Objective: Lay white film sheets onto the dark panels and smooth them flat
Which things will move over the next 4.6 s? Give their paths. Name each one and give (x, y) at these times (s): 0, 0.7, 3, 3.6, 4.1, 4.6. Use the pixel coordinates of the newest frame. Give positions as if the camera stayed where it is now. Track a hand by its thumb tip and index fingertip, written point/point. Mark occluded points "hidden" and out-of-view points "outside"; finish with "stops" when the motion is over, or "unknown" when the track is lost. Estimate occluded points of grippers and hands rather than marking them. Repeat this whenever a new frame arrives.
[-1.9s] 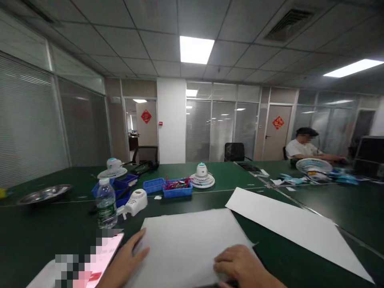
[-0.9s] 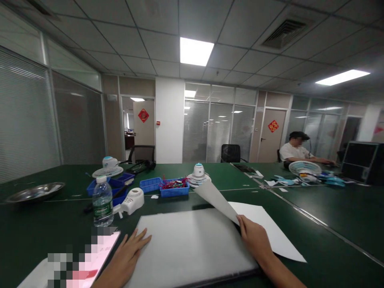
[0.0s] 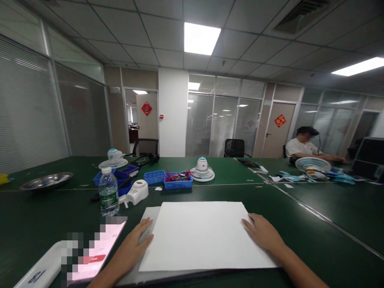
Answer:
dark glossy display panel: (201, 277) (195, 276) (284, 248) (293, 230) (270, 230) (196, 252)
opaque white sheet: (205, 234) (193, 238) hidden (274, 203) (271, 194) (271, 194)
left hand: (152, 232)/(152, 220) (146, 242)/(153, 222) (147, 238)/(152, 220) (147, 239)/(150, 219) (147, 232)/(150, 218) (142, 223)/(147, 221)
right hand: (244, 221)/(248, 216) (239, 218)/(235, 207) (330, 253)/(310, 235) (319, 235)/(300, 220) (304, 225)/(295, 207) outside/(218, 282)

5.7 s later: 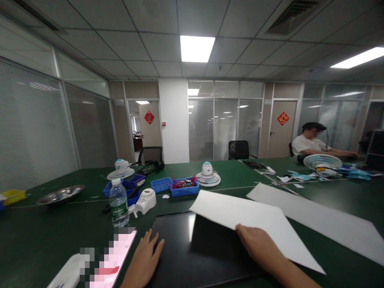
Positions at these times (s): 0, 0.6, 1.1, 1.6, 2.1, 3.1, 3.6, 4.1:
opaque white sheet: (252, 222) (203, 244) stops
translucent white film sheet: (312, 218) (312, 218) (303, 214) (209, 240) (203, 245) hidden hidden hidden
translucent white film sheet: hidden hidden (325, 246) (325, 246) (304, 214) (201, 243) (202, 245) hidden
translucent white film sheet: hidden hidden hidden hidden hidden (312, 220) (307, 231) (215, 245)
left hand: (162, 242)/(158, 234) (162, 250)/(166, 234) (163, 251)/(165, 235) (160, 236)/(157, 227) (150, 252)/(156, 225) (160, 249)/(158, 229) (157, 245)/(161, 231) (158, 241)/(155, 230)
right hand: (244, 233)/(239, 232) (275, 213)/(281, 204) (268, 212)/(266, 213) (221, 286)/(210, 267) (280, 215)/(281, 212) (244, 224)/(237, 217) (271, 214)/(268, 215) outside/(211, 280)

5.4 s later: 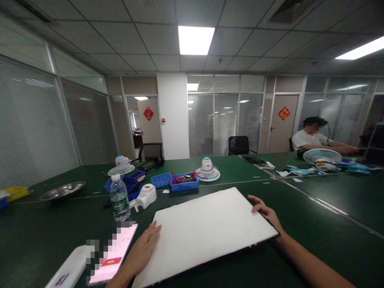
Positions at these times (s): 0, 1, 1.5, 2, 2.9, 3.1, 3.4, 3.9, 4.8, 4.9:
dark glossy display panel: (213, 258) (206, 248) (235, 242) (290, 231) (226, 245) (206, 249) (208, 268) stops
opaque white sheet: (204, 230) (212, 222) (236, 224) (257, 225) (300, 227) (300, 227) (300, 228) (282, 225) (209, 235) (204, 233)
translucent white film sheet: (204, 230) (210, 224) (233, 227) (253, 222) (294, 212) (294, 212) (294, 212) (294, 212) (274, 201) (280, 202)
left hand: (157, 233)/(160, 225) (159, 243)/(167, 228) (160, 241)/(161, 218) (158, 242)/(160, 224) (144, 221)/(157, 221) (158, 231)/(162, 225) (164, 240)/(166, 229) (161, 232)/(156, 224) (161, 240)/(162, 226) (163, 240)/(159, 228)
right hand: (253, 213)/(256, 213) (244, 249)/(236, 236) (273, 239)/(261, 229) (304, 222)/(295, 214) unknown

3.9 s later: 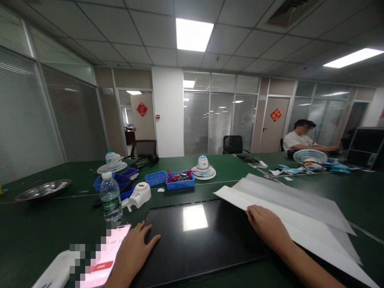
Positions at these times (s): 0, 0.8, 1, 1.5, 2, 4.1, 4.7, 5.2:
opaque white sheet: (282, 224) (209, 235) (203, 233) (198, 231) (197, 237) stops
translucent white film sheet: hidden hidden hidden hidden (291, 204) (199, 237) stops
translucent white film sheet: (291, 204) (275, 200) (279, 200) (276, 205) (226, 228) hidden hidden hidden
left hand: (158, 233)/(152, 225) (158, 242)/(159, 228) (160, 242)/(155, 229) (154, 248)/(151, 236) (153, 238)/(153, 234) (144, 226)/(148, 222) (152, 251)/(155, 229) (160, 245)/(157, 228)
right hand: (249, 214)/(249, 216) (264, 211)/(262, 211) (271, 211)/(270, 214) (262, 214)/(254, 207) (234, 250)/(223, 244) (246, 224)/(240, 217) (247, 225)/(242, 212) (246, 221)/(242, 209)

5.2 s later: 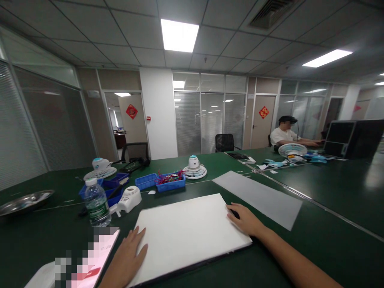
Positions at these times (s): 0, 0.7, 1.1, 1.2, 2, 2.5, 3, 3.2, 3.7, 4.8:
dark glossy display panel: (198, 262) (198, 262) hidden hidden hidden hidden hidden hidden (188, 268) (197, 250)
opaque white sheet: (186, 232) (186, 232) (186, 232) (186, 232) (186, 232) (186, 232) (186, 232) (186, 232) (189, 231) (195, 222)
translucent white film sheet: (259, 197) (238, 196) (182, 229) (180, 233) (179, 236) (180, 236) (180, 236) (180, 236) (186, 232) (193, 223)
left hand: (146, 246)/(144, 230) (143, 242)/(139, 230) (132, 234)/(133, 227) (134, 239)/(133, 227) (130, 237)/(123, 225) (130, 234)/(123, 225) (143, 247)/(143, 231) (141, 248)/(144, 232) (138, 255)/(147, 233) (131, 253)/(146, 235)
right hand: (229, 215)/(226, 204) (239, 207)/(238, 208) unknown

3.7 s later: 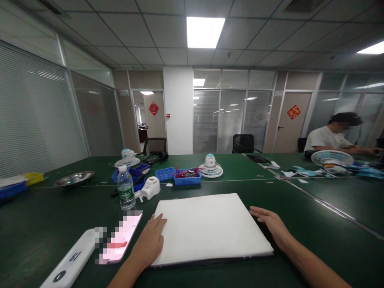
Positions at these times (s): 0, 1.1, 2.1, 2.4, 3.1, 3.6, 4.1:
dark glossy display panel: (207, 260) (218, 245) (211, 236) (242, 233) (295, 217) (275, 215) hidden
opaque white sheet: (205, 226) (212, 219) (206, 220) (235, 222) (263, 218) (290, 214) (290, 214)
translucent white film sheet: (205, 226) (212, 219) (207, 219) (238, 220) hidden hidden (307, 218)
left hand: (160, 238)/(167, 220) (154, 235)/(167, 222) (158, 238)/(167, 221) (165, 235)/(166, 211) (166, 236)/(166, 215) (164, 226)/(165, 213) (157, 215)/(165, 212)
right hand: (257, 217)/(248, 209) (268, 211)/(266, 211) (238, 237)/(228, 231) (268, 239)/(257, 229) (303, 211)/(292, 201) (298, 207)/(293, 195) unknown

